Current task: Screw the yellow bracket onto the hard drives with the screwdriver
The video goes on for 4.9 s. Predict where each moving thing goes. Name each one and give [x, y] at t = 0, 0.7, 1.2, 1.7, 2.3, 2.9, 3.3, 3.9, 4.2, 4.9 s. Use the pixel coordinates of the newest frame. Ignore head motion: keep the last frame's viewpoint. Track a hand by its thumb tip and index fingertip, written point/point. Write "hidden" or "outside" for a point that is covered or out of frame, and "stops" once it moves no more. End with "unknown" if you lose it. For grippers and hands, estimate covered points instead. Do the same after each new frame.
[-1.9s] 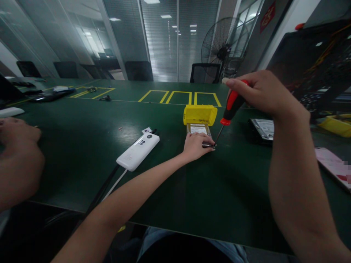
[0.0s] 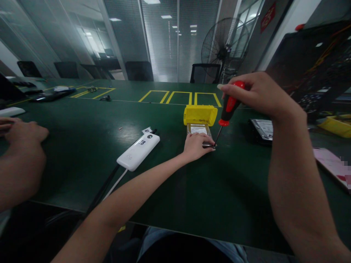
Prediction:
right hand: [195, 90]/[203, 104] [200, 84]/[191, 94] [198, 85]/[201, 102] [196, 86]/[196, 99] [203, 83]/[197, 101] [198, 86]/[197, 102] [199, 84]/[203, 104] [199, 88]/[200, 102] [199, 90]/[199, 103] [201, 94]/[191, 84]

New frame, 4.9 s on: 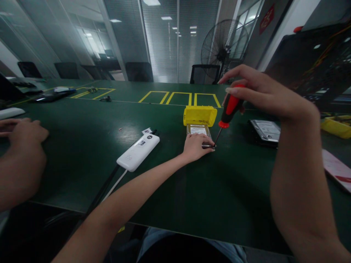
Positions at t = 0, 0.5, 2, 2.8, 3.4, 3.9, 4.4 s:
red and black screwdriver: [227, 118] [227, 117] [219, 122] [228, 118] [229, 117] [222, 121] [222, 122]
right hand: [203, 94]/[193, 85] [195, 92]/[200, 101] [210, 95]/[196, 93] [200, 90]/[204, 99] [202, 84]/[208, 102] [211, 92]/[197, 98] [209, 94]/[197, 97]

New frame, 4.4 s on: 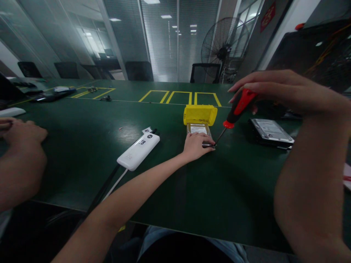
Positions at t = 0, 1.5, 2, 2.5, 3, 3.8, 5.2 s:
red and black screwdriver: [233, 118] [236, 116] [237, 118] [237, 117] [236, 114] [235, 110] [237, 113]
right hand: [219, 89]/[205, 93] [220, 79]/[202, 95] [228, 85]/[208, 89] [224, 87]/[208, 96] [205, 87]/[203, 97] [210, 79]/[197, 88] [202, 94]/[203, 95]

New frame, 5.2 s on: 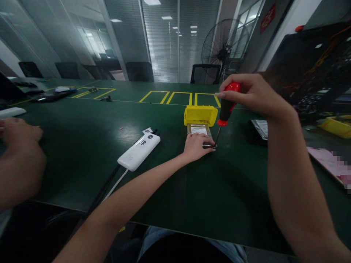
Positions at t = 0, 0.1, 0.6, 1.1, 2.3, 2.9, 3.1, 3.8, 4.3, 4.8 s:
right hand: [192, 98]/[194, 99] [189, 99]/[194, 99] [190, 97]/[199, 98] [192, 98]/[195, 96] [210, 91]/[206, 93] [197, 94]/[203, 98] [201, 88]/[198, 97] [220, 86]/[203, 95] [211, 93]/[201, 98] [192, 101]/[201, 100]

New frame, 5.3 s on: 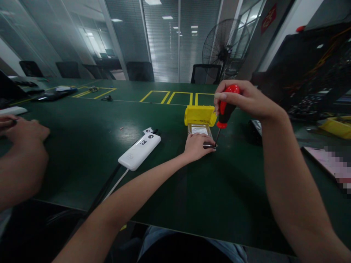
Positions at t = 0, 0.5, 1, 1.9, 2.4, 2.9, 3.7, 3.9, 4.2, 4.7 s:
red and black screwdriver: [223, 119] [225, 117] [224, 118] [248, 106] [278, 116] [249, 133] hidden hidden hidden [250, 136]
left hand: [189, 150]/[188, 146] [188, 150]/[188, 146] [188, 150]/[187, 146] [190, 149]/[190, 146] [192, 150]/[192, 146] [191, 148]/[191, 147] [180, 148]/[181, 136] [170, 151]/[165, 135] [169, 152]/[161, 146] [169, 150]/[159, 148]
right hand: [190, 98]/[190, 106] [200, 91]/[196, 96] [198, 98]/[197, 99] [224, 71]/[219, 74] [215, 95]/[214, 100] [187, 124]/[184, 123] [185, 126]/[185, 124] [186, 126]/[186, 125] stops

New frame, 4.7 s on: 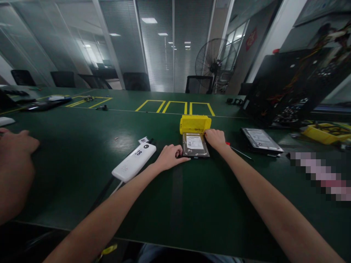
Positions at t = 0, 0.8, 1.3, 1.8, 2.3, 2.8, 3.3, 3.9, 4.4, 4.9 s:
left hand: [163, 160]/[154, 157] [163, 160]/[154, 158] [161, 161]/[154, 158] [158, 149]/[157, 148] [158, 152]/[160, 151] [157, 151]/[159, 151] [153, 152]/[155, 152] [154, 157]/[158, 157] stops
right hand: [179, 135]/[179, 135] [180, 139]/[180, 138] [181, 140]/[181, 140] [169, 144]/[167, 141] [165, 155]/[163, 152] [164, 156]/[162, 153] stops

